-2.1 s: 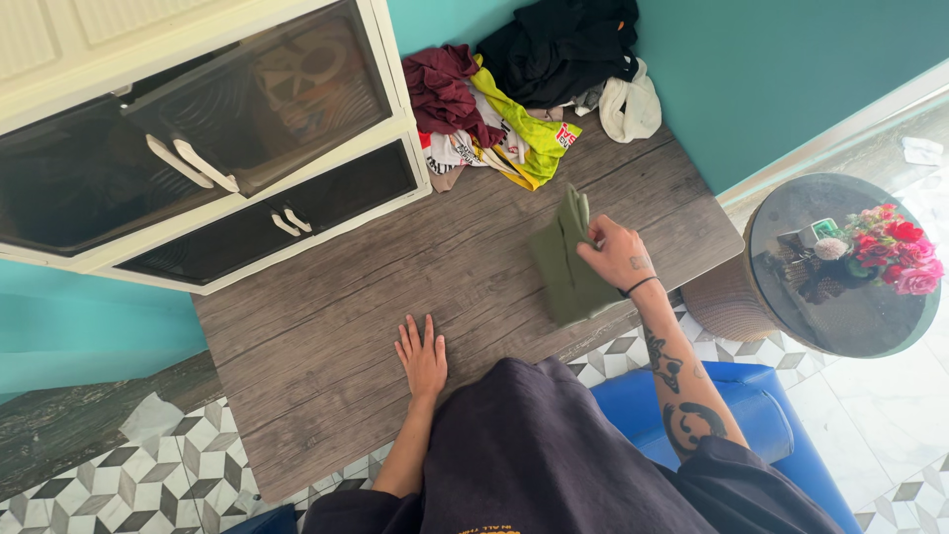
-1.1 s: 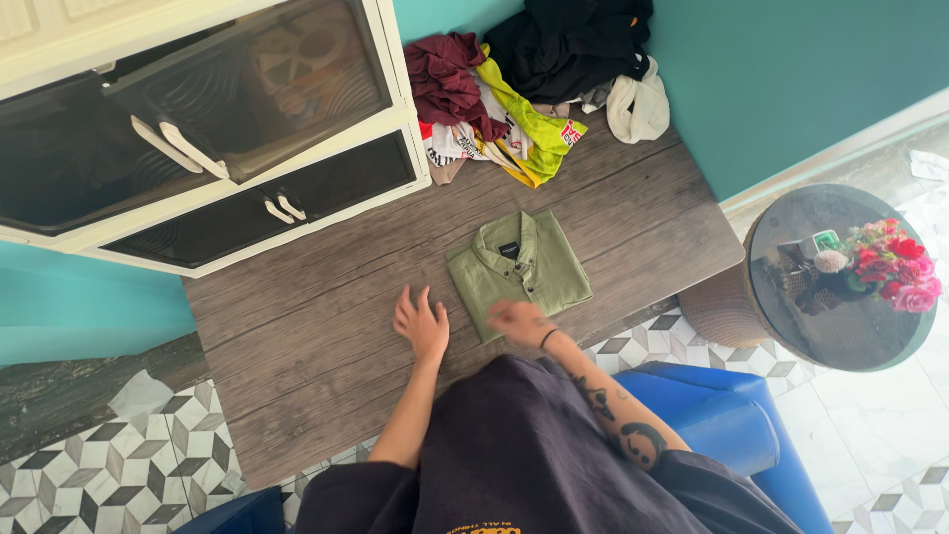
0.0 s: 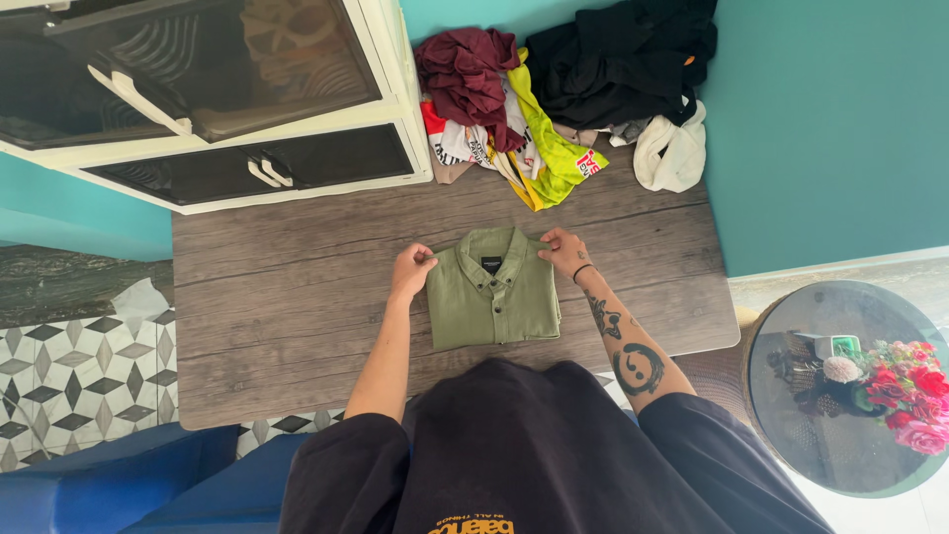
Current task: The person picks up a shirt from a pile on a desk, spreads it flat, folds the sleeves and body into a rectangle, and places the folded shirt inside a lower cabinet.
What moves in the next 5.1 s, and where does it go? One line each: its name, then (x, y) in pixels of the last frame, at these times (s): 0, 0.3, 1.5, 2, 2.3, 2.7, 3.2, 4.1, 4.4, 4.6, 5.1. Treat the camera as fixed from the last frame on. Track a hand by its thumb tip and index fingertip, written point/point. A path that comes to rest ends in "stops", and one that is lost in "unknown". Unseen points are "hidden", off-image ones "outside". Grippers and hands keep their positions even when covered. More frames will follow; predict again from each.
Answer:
left hand: (435, 260)/(430, 256) (432, 255)/(424, 251) (454, 336)/(447, 330) (439, 323)/(430, 320) (441, 278)/(430, 274) (441, 272)/(431, 269) (442, 267)/(440, 262) (458, 287)/(445, 265) (463, 295)/(447, 264) (467, 296)/(446, 267) (494, 325)/(493, 293)
right hand: (540, 254)/(545, 241) (541, 240)/(546, 227) (551, 295)/(560, 290) (549, 307)/(561, 305) (544, 267)/(555, 268) (540, 262)/(551, 256) (545, 253)/(547, 245) (525, 277)/(537, 253) (512, 281)/(534, 250) (509, 290)/(535, 258) (506, 294)/(524, 261)

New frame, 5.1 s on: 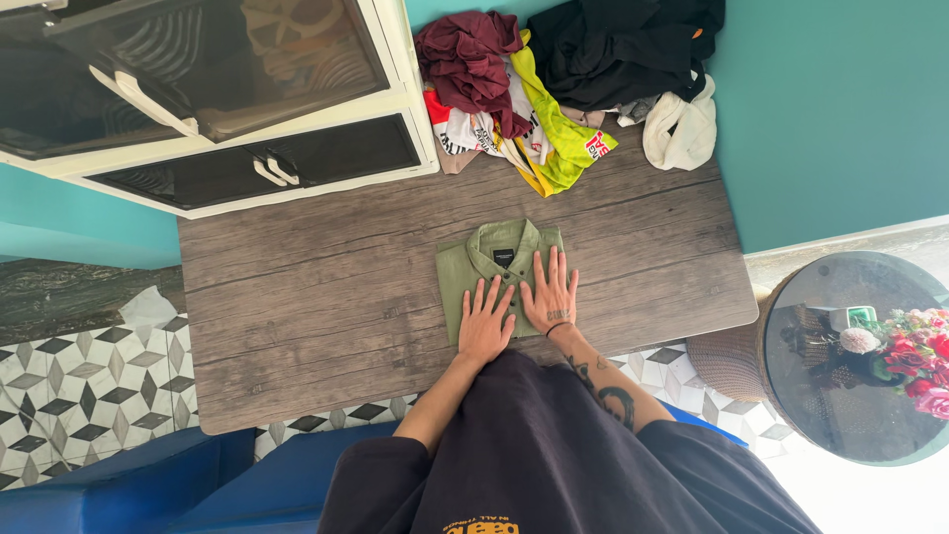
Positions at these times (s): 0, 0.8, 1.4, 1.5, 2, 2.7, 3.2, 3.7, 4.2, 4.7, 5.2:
olive green folded shirt: (504, 283) (501, 284) (501, 286) (501, 286) (501, 286) (506, 288) (434, 304) (339, 312) (320, 319) stops
small smoky plastic cabinet door: (181, 181) (181, 181) (181, 181) (181, 181) (181, 181) (181, 181) (181, 181) (181, 181) (181, 181) (193, 164) (131, 233)
small smoky plastic cabinet door: (348, 150) (348, 150) (348, 150) (348, 150) (348, 150) (348, 150) (348, 150) (348, 150) (348, 150) (364, 123) (456, 158)
left hand: (512, 317)/(509, 286) (512, 320)/(507, 282) (511, 320)/(501, 281) (511, 321)/(500, 281) (486, 325)/(465, 291) (461, 304)/(440, 291) (396, 312)/(384, 299) (316, 329)/(309, 308) (306, 275)/(288, 257) (295, 182)/(278, 152) (170, 284)/(154, 285)
right hand: (522, 286)/(538, 252) (523, 297)/(539, 263) (520, 321)/(536, 285) (519, 317)/(537, 280) (534, 298)/(553, 265) (560, 289)/(575, 274) (498, 297)/(516, 290) (417, 306)/(425, 280) (335, 217)/(339, 199) (298, 185)/(299, 151) (448, 237)/(466, 228)

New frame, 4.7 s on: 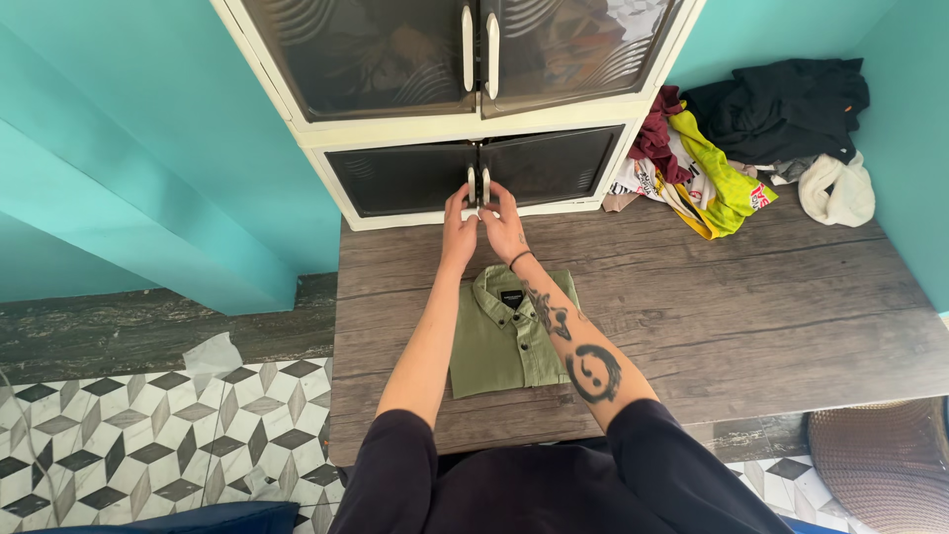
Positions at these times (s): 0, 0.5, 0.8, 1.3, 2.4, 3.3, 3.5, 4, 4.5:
olive green folded shirt: (510, 334) (510, 334) (510, 334) (510, 334) (517, 275) (510, 126) (509, 124) (515, 128) (517, 125)
small smoky plastic cabinet door: (403, 178) (333, 231) (297, 229) (273, 219) stops
small smoky plastic cabinet door: (549, 168) (633, 205) (660, 198) (655, 187) stops
left hand: (474, 212)/(468, 183) (344, 291)/(327, 290) (285, 293)/(266, 287) (320, 309)/(266, 326) (452, 284)/(429, 249) (460, 105)/(455, 95) (467, 114)/(460, 96) (515, 128)/(512, 105) (520, 231)/(514, 193)
right hand: (483, 212)/(489, 183) (644, 266)/(665, 258) (689, 253)/(703, 245) (683, 263)/(710, 249) (578, 261)/(583, 254) (562, 81)/(575, 80) (554, 119)/(570, 93) (515, 119)/(541, 92) (511, 202)/(530, 174)

